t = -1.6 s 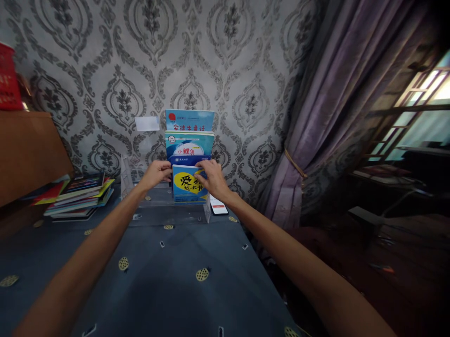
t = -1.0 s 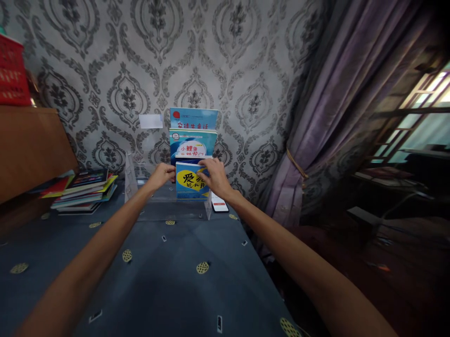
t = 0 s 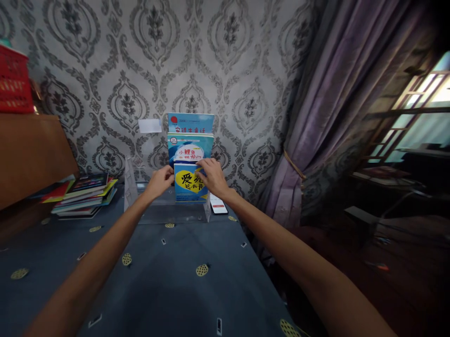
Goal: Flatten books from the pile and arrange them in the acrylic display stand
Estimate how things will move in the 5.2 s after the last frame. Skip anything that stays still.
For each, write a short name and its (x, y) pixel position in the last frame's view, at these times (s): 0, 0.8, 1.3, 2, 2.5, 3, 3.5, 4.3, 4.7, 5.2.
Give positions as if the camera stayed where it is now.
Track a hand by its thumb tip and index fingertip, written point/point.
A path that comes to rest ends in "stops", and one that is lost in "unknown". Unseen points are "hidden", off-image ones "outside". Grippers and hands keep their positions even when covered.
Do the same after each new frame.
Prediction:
left hand: (176, 178)/(174, 176) (182, 189)/(182, 183) (169, 175)/(171, 173) (177, 187)/(181, 186) (181, 187)/(180, 183) (175, 168)/(177, 174) (176, 166)/(176, 167) (178, 172)/(177, 164) (180, 168)/(180, 165) (180, 167)/(180, 166)
right hand: (197, 171)/(194, 166) (199, 163)/(198, 163) (197, 164)/(203, 169) (196, 166)/(203, 169) (196, 163)/(204, 166) (196, 161)/(202, 165) (196, 163)/(203, 166) (201, 162)/(200, 164) (205, 169)/(203, 165) (205, 168)/(204, 164)

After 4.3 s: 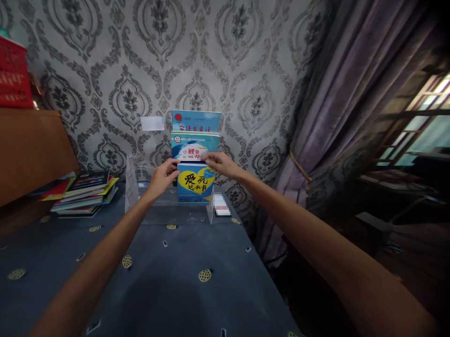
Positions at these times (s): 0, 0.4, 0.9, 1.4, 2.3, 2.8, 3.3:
left hand: (181, 172)/(180, 164) (183, 169)/(183, 165) (183, 168)/(183, 166) (182, 169)/(187, 164) (180, 176)/(181, 170) (179, 181)/(181, 173) (178, 193)/(181, 185)
right hand: (205, 163)/(204, 165) (210, 169)/(207, 166) (209, 169)/(208, 165) (210, 168)/(207, 165) (212, 178)/(210, 171) (213, 189)/(209, 181) (210, 206)/(212, 192)

